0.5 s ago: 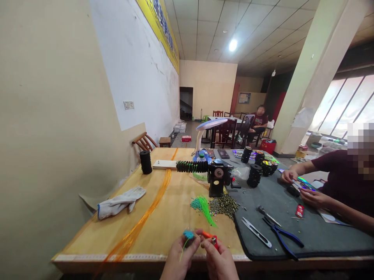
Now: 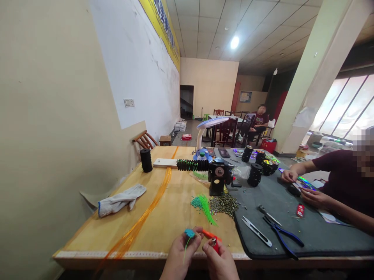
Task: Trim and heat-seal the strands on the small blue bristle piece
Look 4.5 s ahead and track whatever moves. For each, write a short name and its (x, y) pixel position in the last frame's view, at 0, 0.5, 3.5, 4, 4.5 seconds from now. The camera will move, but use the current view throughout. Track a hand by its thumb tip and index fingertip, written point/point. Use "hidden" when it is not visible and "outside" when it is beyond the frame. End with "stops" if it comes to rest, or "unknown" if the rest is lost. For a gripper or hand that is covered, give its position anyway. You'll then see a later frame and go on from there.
small blue bristle piece: (189, 234) (173, 239) (176, 247) (172, 244) (171, 241)
red lighter: (216, 247) (234, 227) (234, 234) stops
left hand: (200, 236)/(202, 230) (186, 239)/(186, 242) (184, 246)/(187, 250) (183, 245)/(182, 247) (182, 245)/(184, 239)
right hand: (205, 243)/(206, 249) (234, 229)/(233, 225) (201, 230)/(202, 234) (183, 255)/(187, 266) (182, 262)/(185, 268)

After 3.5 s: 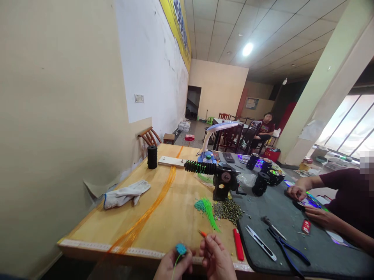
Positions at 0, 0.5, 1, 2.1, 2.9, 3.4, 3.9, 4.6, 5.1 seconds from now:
small blue bristle piece: (181, 250) (176, 246) (176, 243) (178, 240) stops
left hand: (190, 250)/(191, 255) (188, 249)/(185, 251) (188, 249)/(188, 243) stops
right hand: (207, 235)/(207, 239) (189, 260)/(190, 272) (186, 267)/(188, 273) (189, 266)/(185, 268) stops

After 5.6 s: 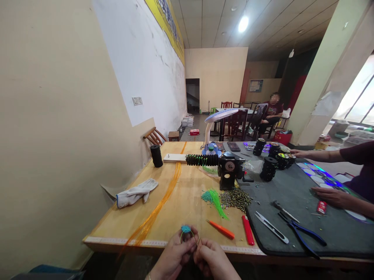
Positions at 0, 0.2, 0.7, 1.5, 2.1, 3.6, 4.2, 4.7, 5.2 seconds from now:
small blue bristle piece: (186, 231) (186, 231) (186, 231) (178, 217) (176, 206) (177, 208) (180, 209) (192, 220) (184, 210)
left hand: (196, 238)/(197, 232) (196, 238)/(196, 232) (196, 238)/(196, 233) (190, 221)/(186, 219) (188, 208)/(184, 208) (185, 213)/(182, 211) (186, 215)/(183, 212) (193, 230)/(196, 223) (196, 215)/(193, 214)
right hand: (198, 252)/(196, 254) (198, 251)/(196, 256) (193, 244)/(197, 252) (189, 227)/(193, 231) (188, 217)/(192, 221) (185, 227)/(188, 226) (188, 225)/(191, 227) (192, 199)/(194, 205) (197, 205)/(201, 210)

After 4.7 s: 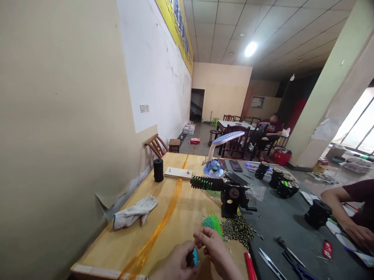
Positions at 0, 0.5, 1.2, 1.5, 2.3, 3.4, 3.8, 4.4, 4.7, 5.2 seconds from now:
small blue bristle piece: (193, 257) (185, 244) (190, 250) (189, 250) (189, 251) (196, 251) (199, 253) (199, 255) (200, 254) (198, 252)
red lighter: (250, 266) (250, 266) (250, 266) (250, 266) (250, 266) (223, 260) (215, 267) (215, 268) (217, 268) (242, 264)
left hand: (195, 271)/(198, 263) (198, 251)/(194, 250) (200, 250)/(197, 255) (201, 250)/(197, 256) (201, 251)/(196, 254) (207, 253)/(203, 259) (209, 255)/(205, 261) stops
right hand: (195, 231)/(196, 237) (200, 239)/(202, 244) (207, 255)/(206, 240) (206, 258)/(204, 242) (219, 256)/(216, 250) (218, 255)/(217, 264) (210, 257)/(209, 253) (213, 262)/(209, 251) (210, 256)/(209, 260) (238, 258)/(242, 263)

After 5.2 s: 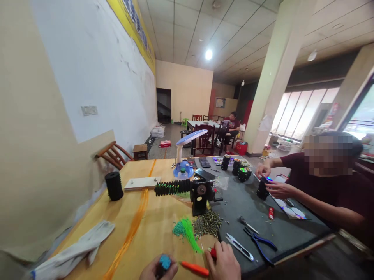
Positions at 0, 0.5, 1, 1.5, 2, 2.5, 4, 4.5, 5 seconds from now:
right hand: (210, 250)/(214, 253) (197, 253)/(193, 259) (181, 256)/(181, 262) (181, 257)/(179, 252) (179, 251)/(182, 259) (167, 261)/(172, 267) (167, 266)/(174, 270) unknown

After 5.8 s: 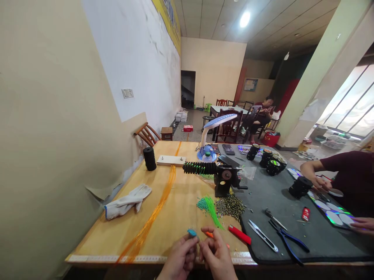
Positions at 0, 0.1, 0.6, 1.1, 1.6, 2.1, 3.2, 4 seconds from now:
small blue bristle piece: (192, 233) (192, 233) (191, 236) (189, 233) (192, 236) (193, 238) (181, 221) (184, 219)
left hand: (199, 236)/(195, 242) (199, 236)/(195, 241) (198, 237)/(196, 242) (200, 235)/(199, 235) (198, 238)/(198, 238) (200, 238)/(200, 241) (190, 214)/(191, 224) (192, 218)/(193, 223)
right hand: (201, 240)/(201, 231) (202, 240)/(201, 231) (200, 238)/(201, 230) (202, 232)/(199, 231) (200, 236)/(202, 244) (200, 236)/(202, 243) (192, 242)/(195, 253) (194, 238)/(196, 246)

